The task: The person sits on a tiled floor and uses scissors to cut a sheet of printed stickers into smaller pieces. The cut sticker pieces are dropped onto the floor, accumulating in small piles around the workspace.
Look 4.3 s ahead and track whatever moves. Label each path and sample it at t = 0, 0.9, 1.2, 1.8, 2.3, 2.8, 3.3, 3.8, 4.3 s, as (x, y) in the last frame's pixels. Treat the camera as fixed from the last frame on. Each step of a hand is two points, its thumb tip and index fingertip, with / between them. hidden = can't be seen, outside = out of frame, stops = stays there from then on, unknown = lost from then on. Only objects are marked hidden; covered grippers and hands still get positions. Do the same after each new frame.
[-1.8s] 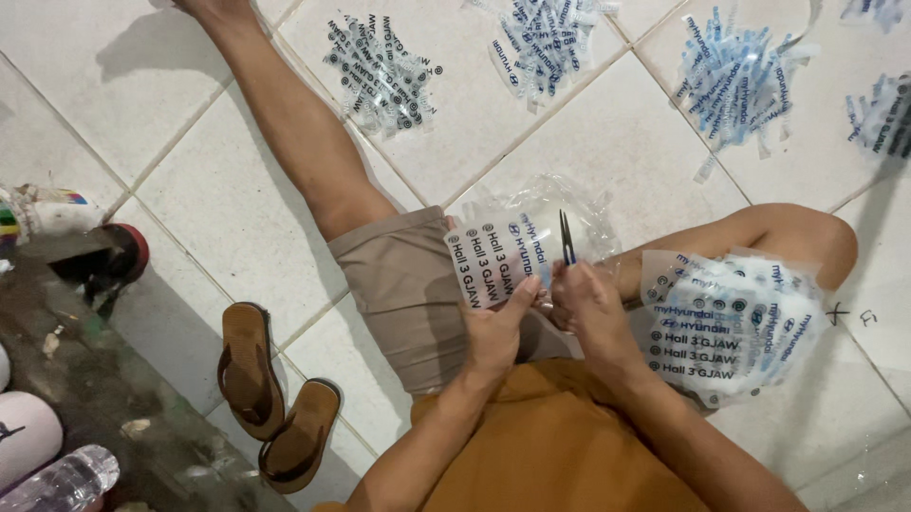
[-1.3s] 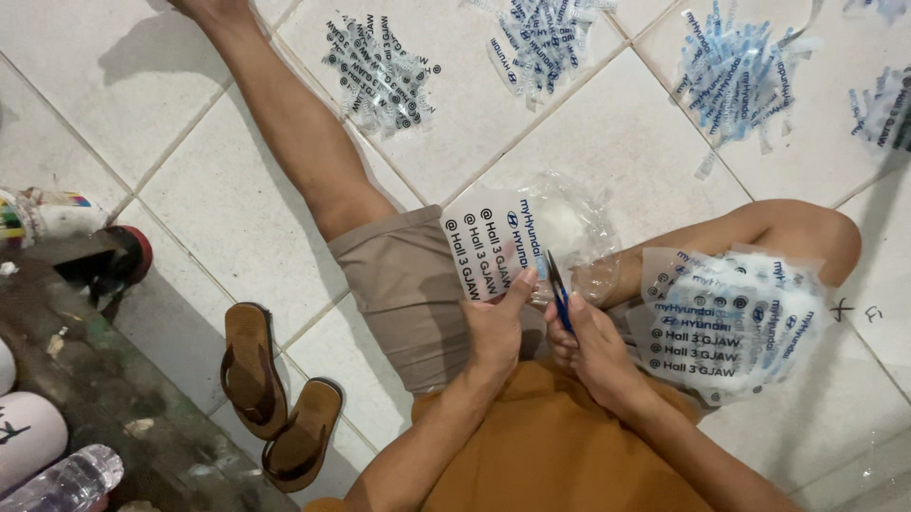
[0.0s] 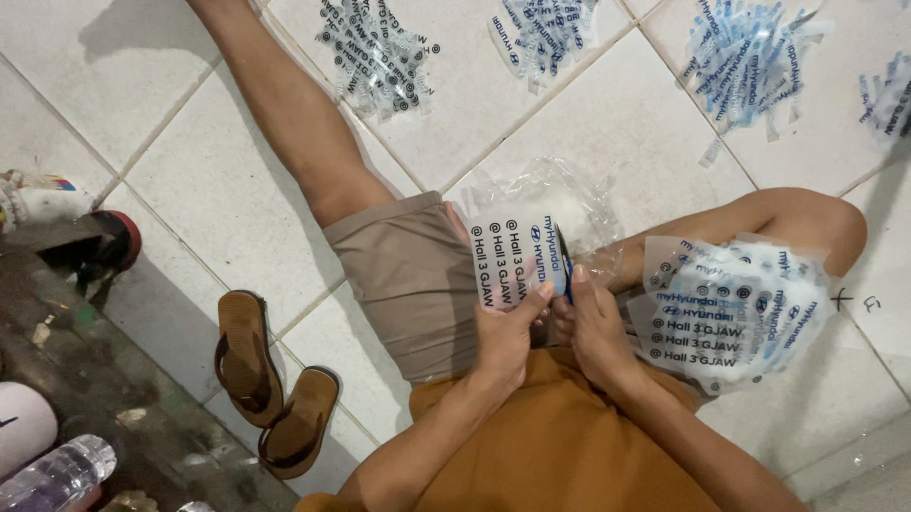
blue-handled snip scissors: (567, 266) (574, 244) (568, 279) (561, 284) (567, 277) (570, 263) (567, 265) (559, 229) (526, 286)
clear printed sticker sheet: (518, 259) (496, 249) (484, 234) (497, 243) (515, 256) (519, 264) (512, 290) (478, 252) (459, 238)
left hand: (557, 272)/(542, 273) (537, 267)/(527, 260) (517, 248)/(510, 250) (532, 255)/(521, 255) (549, 271)/(535, 274) (559, 284)/(539, 289) (543, 316)/(519, 328) (514, 268)/(510, 273) (484, 262)/(480, 264)
right hand: (583, 262)/(562, 312) (546, 248)/(551, 268) (583, 280)/(551, 301) (576, 283)/(544, 311) (584, 276)/(555, 305) (586, 264)/(562, 295) (577, 260)/(558, 294) (537, 243)/(537, 254) (539, 286)/(521, 318)

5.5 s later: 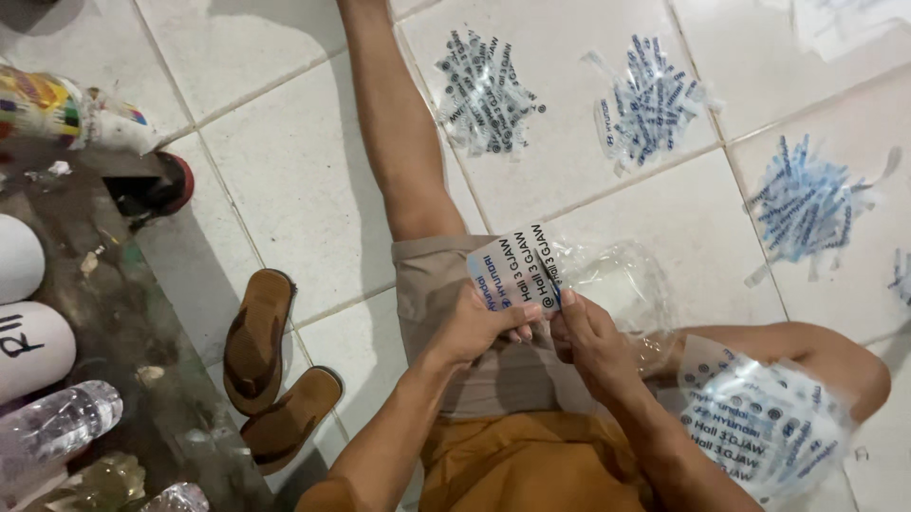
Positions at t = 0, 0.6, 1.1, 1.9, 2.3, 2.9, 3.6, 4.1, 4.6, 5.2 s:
blue-handled snip scissors: (558, 292) (494, 111) (493, 88) (497, 152) (496, 150) (485, 133) (478, 112) (499, 94) (512, 142) (495, 138)
clear printed sticker sheet: (515, 270) (457, 99) (448, 93) (443, 105) (443, 107) (444, 105) (448, 102) (467, 101) (447, 91) (463, 102)
left hand: (547, 304)/(536, 316) (486, 125)/(477, 133) (476, 121)/(471, 128) (476, 128)/(474, 135) (475, 131)/(470, 131) (476, 131)/(472, 134) (474, 122)/(473, 128) (483, 132)/(480, 128) (466, 111)/(454, 107) (478, 124)/(470, 115)
right hand: (573, 290)/(550, 317) (501, 94)/(493, 131) (499, 78)/(494, 112) (509, 149)/(491, 177) (509, 146)/(495, 178) (492, 123)/(479, 159) (481, 98)/(476, 137) (485, 106)/(495, 123) (528, 142)/(507, 171) (508, 135)/(493, 166)

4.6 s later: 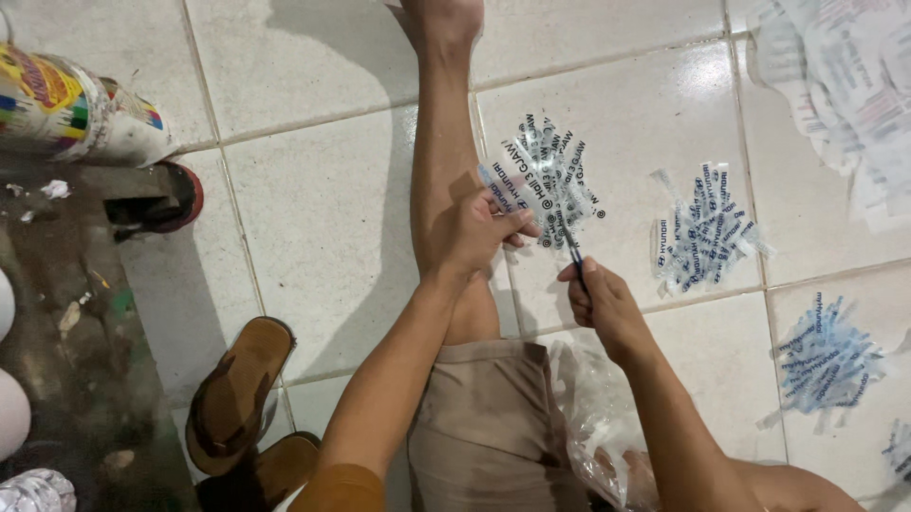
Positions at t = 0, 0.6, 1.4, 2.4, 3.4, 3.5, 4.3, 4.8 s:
blue-handled snip scissors: (574, 252) (555, 242) (547, 208) (571, 267) (562, 260) (562, 260) (555, 248) (552, 233)
clear printed sticker sheet: (518, 185) (530, 197) (528, 193) (536, 203) (535, 207) (534, 207) stops
left hand: (535, 212)/(521, 202) (542, 225)/(533, 211) (543, 226)/(536, 208) (542, 234)/(540, 212) (544, 241)/(542, 215) (545, 242)/(542, 217) (547, 241)/(537, 225) (551, 250)/(538, 234)
right hand: (592, 258)/(561, 279) (570, 244)/(545, 268) (557, 202)/(539, 237) (586, 271)/(559, 290) (577, 263)/(554, 287) (575, 262)/(553, 286) (571, 252)/(548, 279) (566, 237)/(543, 267)

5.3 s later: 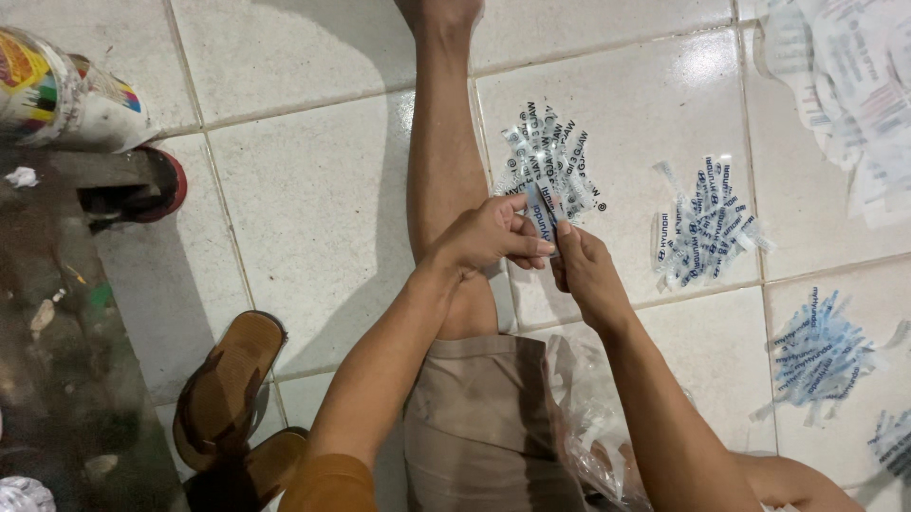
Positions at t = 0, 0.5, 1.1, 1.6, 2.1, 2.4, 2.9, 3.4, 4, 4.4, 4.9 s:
blue-handled snip scissors: (552, 216) (551, 208) (577, 230) (766, 333) outside (789, 448) (723, 498) outside (659, 499) (671, 501) outside
clear printed sticker sheet: (539, 213) (541, 222) (551, 254) (726, 338) hidden hidden hidden hidden hidden hidden hidden
tiny printed sticker scrap: hidden hidden hidden (629, 325) (685, 379) (730, 445) (718, 480) outside outside (686, 494) (715, 255)
left hand: (554, 254)/(543, 228) (553, 256)/(549, 228) (535, 260)/(544, 253) (618, 333)/(622, 306) (673, 384)/(671, 356) (711, 451)/(710, 419) (712, 489)/(710, 484) outside outside (689, 504)/(682, 506) (736, 262)/(688, 249)
right hand: (564, 219)/(547, 254) (559, 209)/(547, 244) (555, 246)/(569, 261) (736, 339)/(739, 345) (900, 412)/(885, 403) (756, 453)/(748, 445) (751, 510)/outside outside (679, 504)/outside (687, 507)/outside outside

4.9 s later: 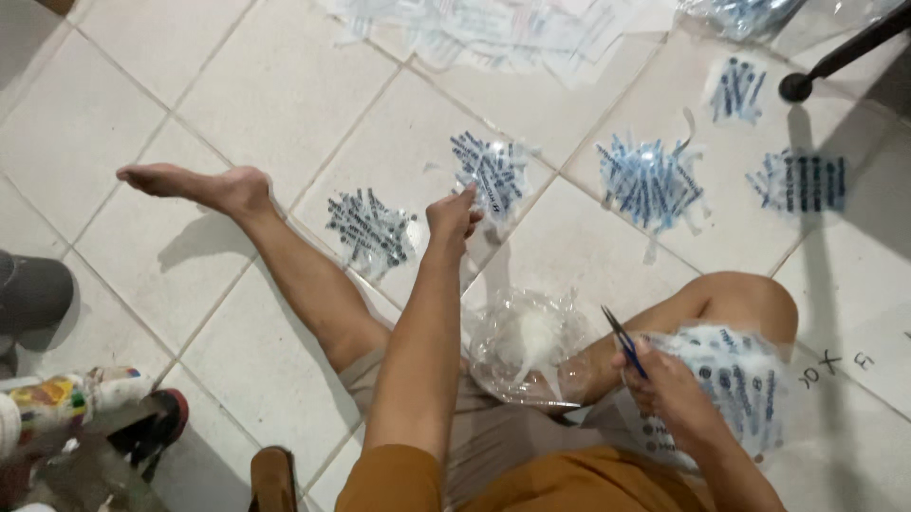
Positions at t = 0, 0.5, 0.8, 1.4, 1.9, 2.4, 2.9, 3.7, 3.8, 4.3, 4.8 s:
blue-handled snip scissors: (625, 343) (834, 314) (802, 394) (775, 415) (616, 346) (576, 383) (558, 409) (557, 408) (555, 406) (556, 398) (544, 380)
rounded clear printed sticker sheet: hidden (678, 411) (678, 411) (684, 419) (542, 372) (480, 369) (492, 373) (498, 382) (500, 384) (508, 393) (514, 396)
left hand: (474, 186)/(464, 199) (435, 330)/(431, 317) (648, 430)/(645, 384) (669, 420)/(665, 414) (548, 426)/(541, 407) (509, 384)/(506, 374) (521, 389)/(516, 379) (528, 399)/(523, 391) (535, 397)/(527, 395) (542, 409)/(533, 417) (549, 420)/(539, 424)
right hand: (639, 337)/(613, 366) (844, 322)/(796, 318) (773, 400)/(763, 393) (740, 406)/(751, 411) (585, 378)/(611, 375) (587, 397)/(565, 404) (571, 412)/(550, 436) (569, 408)/(557, 438) (571, 404)/(554, 433) (568, 398)/(550, 425) (543, 370)/(532, 411)

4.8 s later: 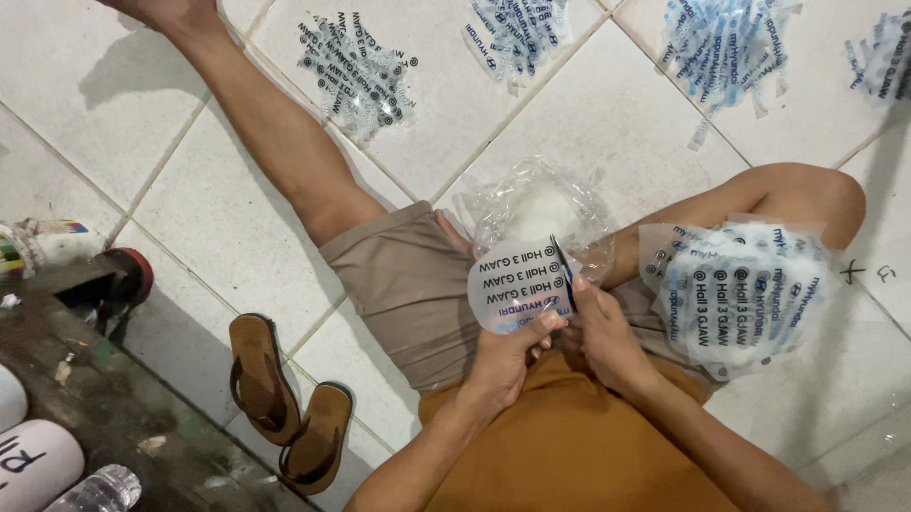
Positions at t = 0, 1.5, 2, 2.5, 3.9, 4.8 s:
blue-handled snip scissors: (565, 270) (557, 295) (559, 296) (561, 299) (567, 279) (567, 243)
rounded clear printed sticker sheet: (520, 284) (485, 249) (488, 254) (492, 255) (523, 271) (513, 294)
left hand: (560, 312)/(547, 315) (519, 266)/(514, 271) (523, 271)/(517, 272) (526, 273)/(520, 274) (555, 298)/(548, 302) (521, 333)/(516, 330)
right hand: (566, 260)/(547, 302) (573, 293)/(544, 318) (575, 293)/(543, 318) (578, 295)/(551, 322) (579, 278)/(563, 314) (545, 262)/(558, 276)

